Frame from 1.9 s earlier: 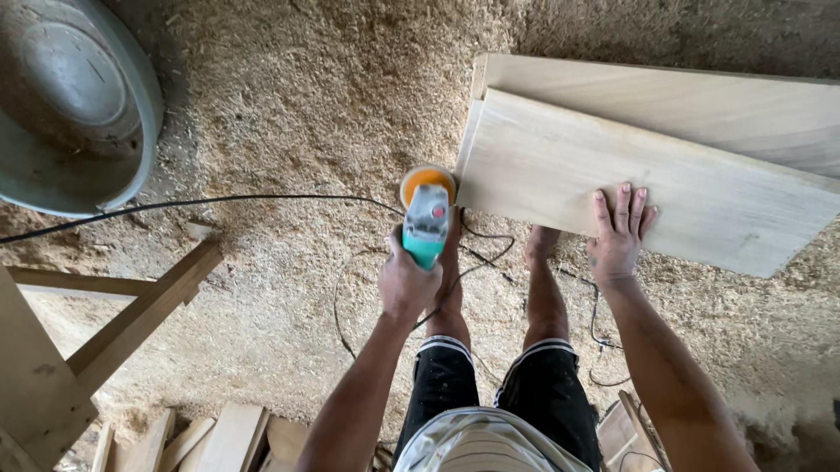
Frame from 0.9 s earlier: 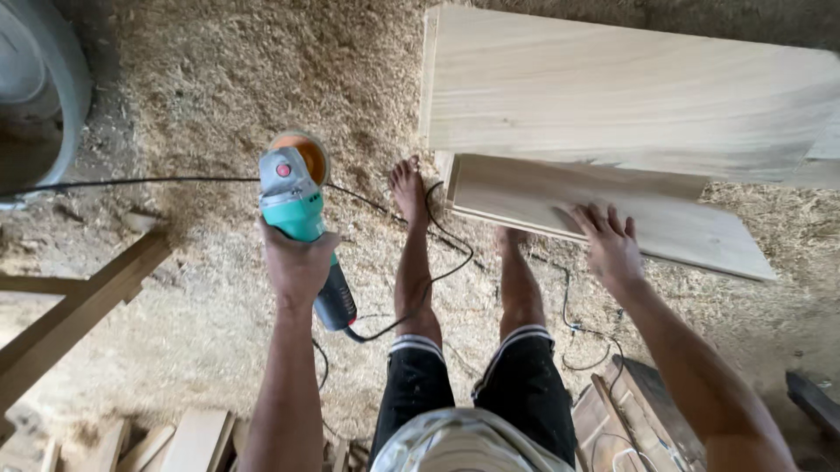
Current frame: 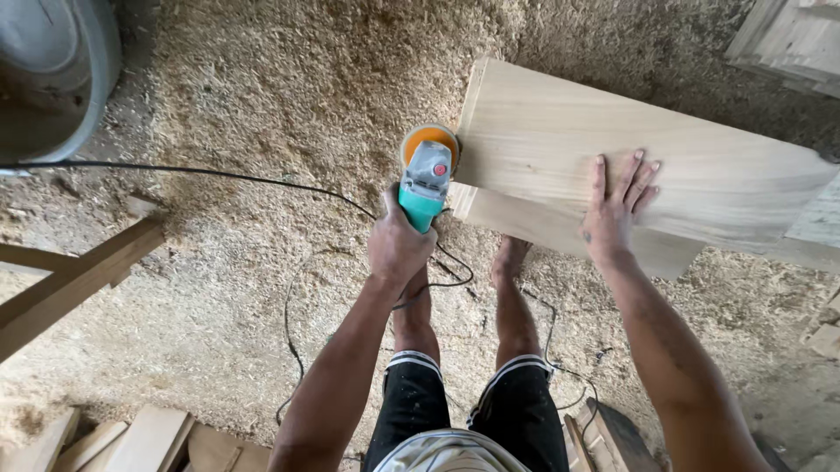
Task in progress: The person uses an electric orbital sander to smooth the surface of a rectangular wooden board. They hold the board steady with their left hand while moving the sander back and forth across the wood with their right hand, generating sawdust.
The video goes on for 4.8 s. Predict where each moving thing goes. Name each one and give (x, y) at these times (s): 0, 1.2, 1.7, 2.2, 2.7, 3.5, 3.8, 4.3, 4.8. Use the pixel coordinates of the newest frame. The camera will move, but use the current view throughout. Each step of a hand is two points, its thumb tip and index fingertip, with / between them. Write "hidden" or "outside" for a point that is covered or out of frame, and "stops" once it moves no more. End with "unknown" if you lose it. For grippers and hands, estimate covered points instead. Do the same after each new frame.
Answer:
pale rectangular wooden board: (637, 160) (643, 162) (678, 140) (677, 173) (644, 146) (654, 163) (647, 144) (644, 153) (651, 152)
left hand: (422, 227)/(388, 179) (398, 251)/(357, 215) (356, 259)/(312, 239) (365, 259)/(323, 236) (425, 221)/(393, 178) (446, 206)/(408, 172) (454, 133)/(424, 81) (451, 156)/(412, 104) (456, 151)/(422, 101)
right hand: (596, 207)/(596, 156) (604, 225)/(603, 168) (699, 169)/(687, 117) (687, 143)/(683, 108) (624, 91)/(653, 104) (616, 100)/(642, 107) (621, 95)/(641, 107) (620, 99)/(641, 107) (631, 98)/(646, 105)

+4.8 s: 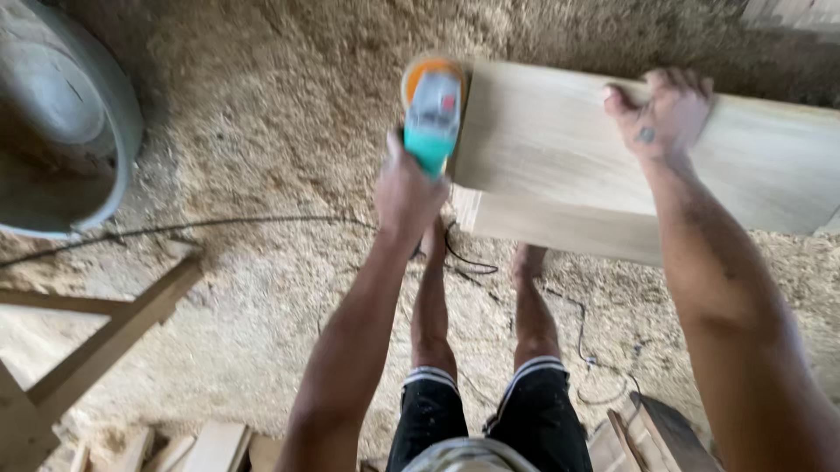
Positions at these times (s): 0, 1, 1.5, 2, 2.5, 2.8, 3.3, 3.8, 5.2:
pale rectangular wooden board: (650, 151) (669, 153) (620, 184) (641, 186) (641, 197) (636, 194) (634, 183) (641, 183) (570, 232)
pale rectangular wooden board: (737, 163) (737, 163) (737, 163) (737, 163) (737, 163) (737, 163) (737, 163) (737, 163) (648, 182)
left hand: (435, 176)/(397, 129) (329, 234)/(286, 210) (406, 246)/(372, 211) (426, 234)/(394, 193) (438, 226)/(412, 183) (437, 208)/(409, 171) (429, 222)/(403, 179) (423, 262)/(392, 223) (429, 246)/(402, 202)
right hand: (625, 94)/(644, 98) (665, 184)/(717, 159) (570, 230)/(565, 189) (570, 226)/(568, 186) (574, 227)/(569, 193) (576, 222)/(567, 186) (575, 226)/(569, 184) (584, 235)/(575, 186) (580, 237)/(605, 198)

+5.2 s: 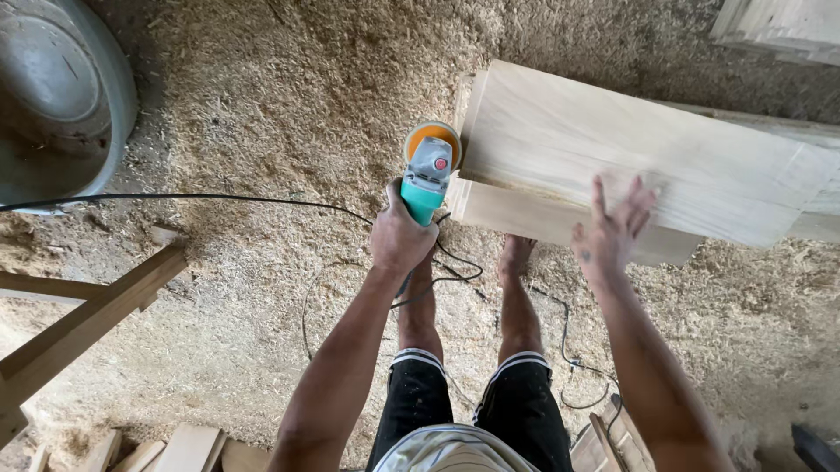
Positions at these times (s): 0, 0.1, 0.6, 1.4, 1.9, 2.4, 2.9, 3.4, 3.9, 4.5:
pale rectangular wooden board: (643, 157) (642, 148) (647, 161) (643, 148) (645, 149) (620, 153) (658, 170) (656, 141) (631, 136) (632, 132)
left hand: (424, 223)/(397, 178) (427, 220)/(400, 174) (432, 217)/(400, 173) (444, 149)/(417, 101) (446, 157)/(420, 118) (388, 252)/(344, 229) (347, 256)/(309, 240) (392, 255)/(353, 228) (415, 240)/(381, 202) (436, 165)/(406, 125)
right hand: (575, 221)/(600, 179) (574, 203)/(582, 159) (588, 183)/(577, 149) (586, 185)/(578, 148) (597, 188)/(582, 146) (587, 200)/(579, 146) (690, 150)/(660, 119) (644, 94)/(688, 91) (599, 84)/(634, 94) (590, 89)/(626, 98)

